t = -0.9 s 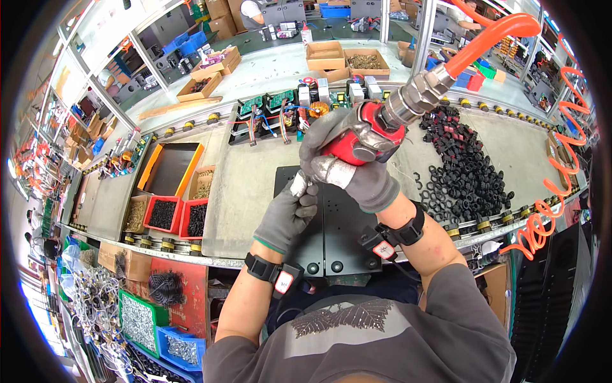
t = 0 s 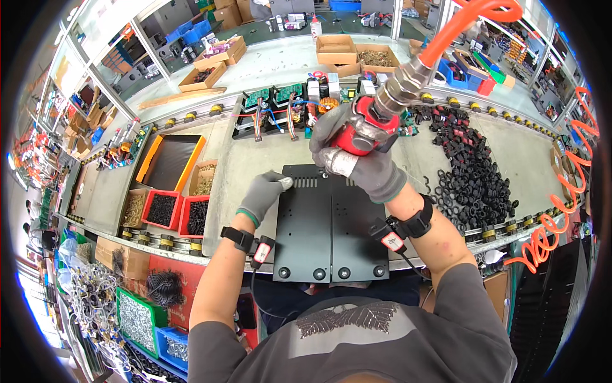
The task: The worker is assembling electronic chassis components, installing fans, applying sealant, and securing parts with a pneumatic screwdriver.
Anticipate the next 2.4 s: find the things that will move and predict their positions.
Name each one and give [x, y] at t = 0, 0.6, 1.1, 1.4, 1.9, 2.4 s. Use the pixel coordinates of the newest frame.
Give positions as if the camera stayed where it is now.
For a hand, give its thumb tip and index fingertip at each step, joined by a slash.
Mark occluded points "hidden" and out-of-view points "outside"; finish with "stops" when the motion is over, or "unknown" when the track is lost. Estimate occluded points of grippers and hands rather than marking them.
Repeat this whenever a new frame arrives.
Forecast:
red pneumatic screwdriver: [368, 127] [289, 116] [279, 121] [273, 121] [444, 138] [455, 158]
left hand: [294, 180]/[289, 181] [294, 179]/[289, 169] [296, 179]/[288, 174] [290, 175]/[285, 171] [261, 210]/[262, 197] [143, 304]/[138, 292]
right hand: [338, 138]/[320, 128] [267, 139]/[266, 124] [265, 142]/[266, 135] [262, 141]/[262, 133] [434, 142]/[435, 127] [446, 173]/[448, 167]

